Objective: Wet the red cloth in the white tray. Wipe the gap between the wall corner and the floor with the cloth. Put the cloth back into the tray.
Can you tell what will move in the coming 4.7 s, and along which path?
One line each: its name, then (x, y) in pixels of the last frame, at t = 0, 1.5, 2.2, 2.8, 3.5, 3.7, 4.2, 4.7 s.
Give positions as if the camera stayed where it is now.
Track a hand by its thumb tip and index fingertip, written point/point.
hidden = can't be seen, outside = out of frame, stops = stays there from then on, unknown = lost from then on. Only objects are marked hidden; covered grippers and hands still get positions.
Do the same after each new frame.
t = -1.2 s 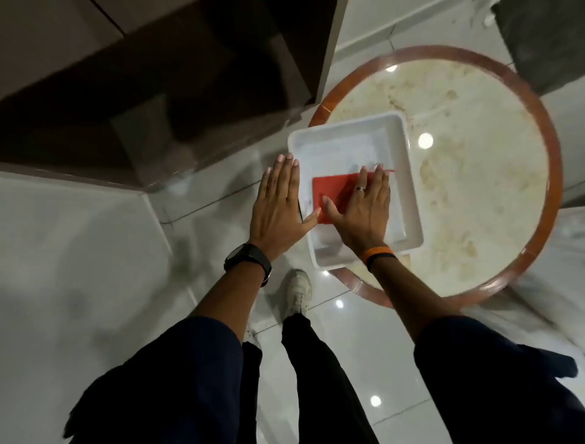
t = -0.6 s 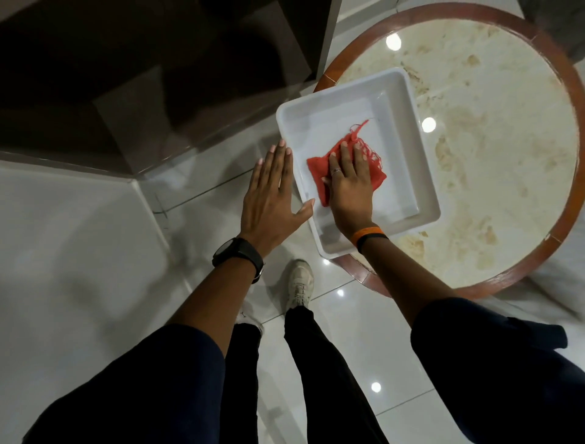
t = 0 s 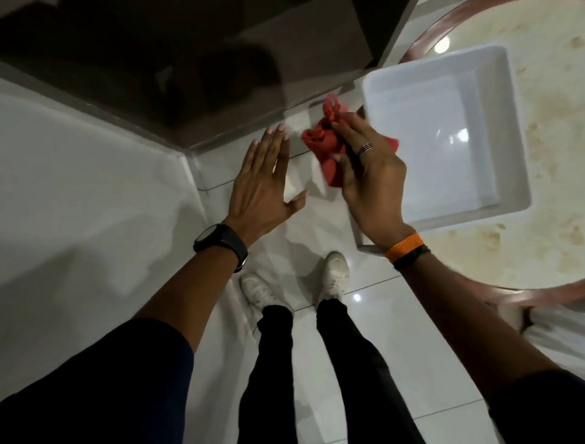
red cloth: (336, 144) (206, 216) (215, 231) (223, 254) (242, 288) (257, 283) (324, 216) (438, 173)
left hand: (307, 187)/(280, 135) (200, 234)/(196, 200) (203, 241)/(198, 209) (210, 260)/(205, 228) (221, 275)/(217, 251) (245, 271)/(246, 254) (302, 199)/(310, 194) (424, 190)/(424, 163)
right hand: (341, 150)/(343, 121) (204, 211)/(207, 204) (212, 235)/(217, 225) (220, 252)/(223, 243) (247, 280)/(237, 281) (265, 265)/(247, 267) (331, 230)/(336, 209) (469, 175)/(473, 158)

